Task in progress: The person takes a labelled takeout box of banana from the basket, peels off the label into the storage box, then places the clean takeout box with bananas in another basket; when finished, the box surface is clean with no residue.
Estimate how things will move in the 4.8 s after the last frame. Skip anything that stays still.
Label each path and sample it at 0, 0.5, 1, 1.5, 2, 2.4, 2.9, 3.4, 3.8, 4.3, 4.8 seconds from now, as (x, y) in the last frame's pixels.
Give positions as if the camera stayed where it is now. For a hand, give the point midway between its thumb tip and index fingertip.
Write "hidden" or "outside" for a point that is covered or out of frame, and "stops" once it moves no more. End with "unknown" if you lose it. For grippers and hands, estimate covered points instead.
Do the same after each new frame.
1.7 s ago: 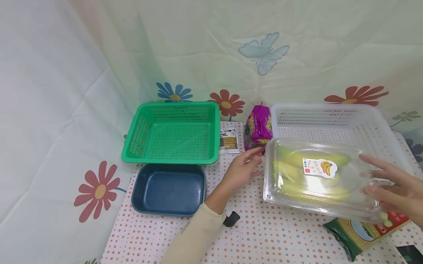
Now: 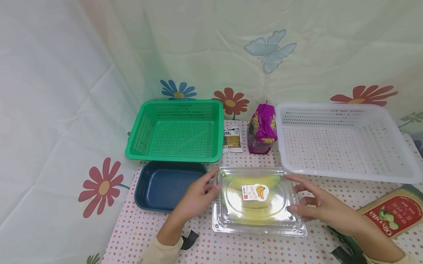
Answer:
right hand: (297, 190) (294, 190) (290, 186) (290, 186) (292, 185) (273, 180) (253, 183) (252, 186) stops

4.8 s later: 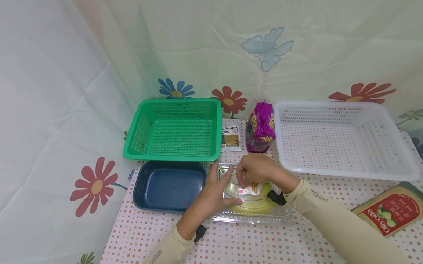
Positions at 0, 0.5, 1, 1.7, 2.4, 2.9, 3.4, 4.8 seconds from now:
white banana label sticker: (250, 189) (250, 189) (250, 189) (252, 188) (254, 188) (255, 187) (255, 186) (252, 179)
right hand: (252, 186) (254, 185) (253, 187) (256, 185) (257, 182) (258, 181) (259, 180) (256, 172)

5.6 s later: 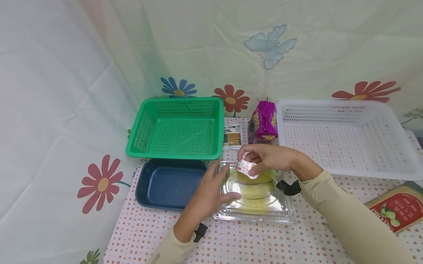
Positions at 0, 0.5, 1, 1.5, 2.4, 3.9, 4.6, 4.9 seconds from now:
white banana label sticker: (247, 169) (226, 164) (199, 165) (179, 174) (159, 186) (164, 187) stops
left hand: (243, 178) (189, 157) (141, 161) (152, 170) (151, 174) stops
right hand: (252, 169) (231, 163) (204, 162) (184, 172) (169, 184) (170, 185) (166, 185) (171, 184)

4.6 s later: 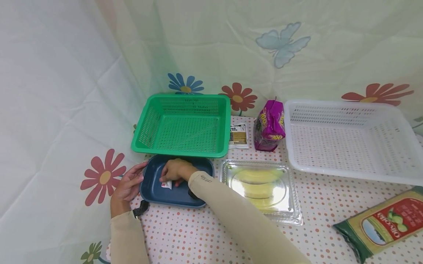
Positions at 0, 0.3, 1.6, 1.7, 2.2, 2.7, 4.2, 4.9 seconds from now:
left hand: (155, 170) (155, 170) (155, 170) (155, 170) (155, 171) (154, 167) (244, 181) (242, 184)
right hand: (171, 181) (176, 181) (190, 177) (197, 174) (243, 162) (284, 165) (294, 189) (293, 191)

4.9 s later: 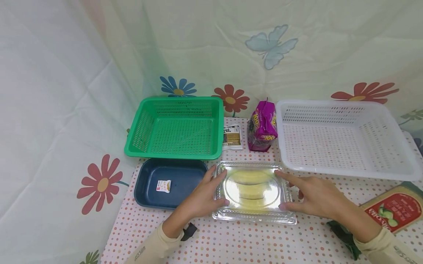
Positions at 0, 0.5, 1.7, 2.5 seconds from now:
clear plastic takeout box of bananas: (253, 191) (252, 191) (251, 195) (229, 160)
left hand: (236, 185) (236, 186) (229, 187) (204, 156)
right hand: (287, 190) (286, 190) (293, 189) (273, 153)

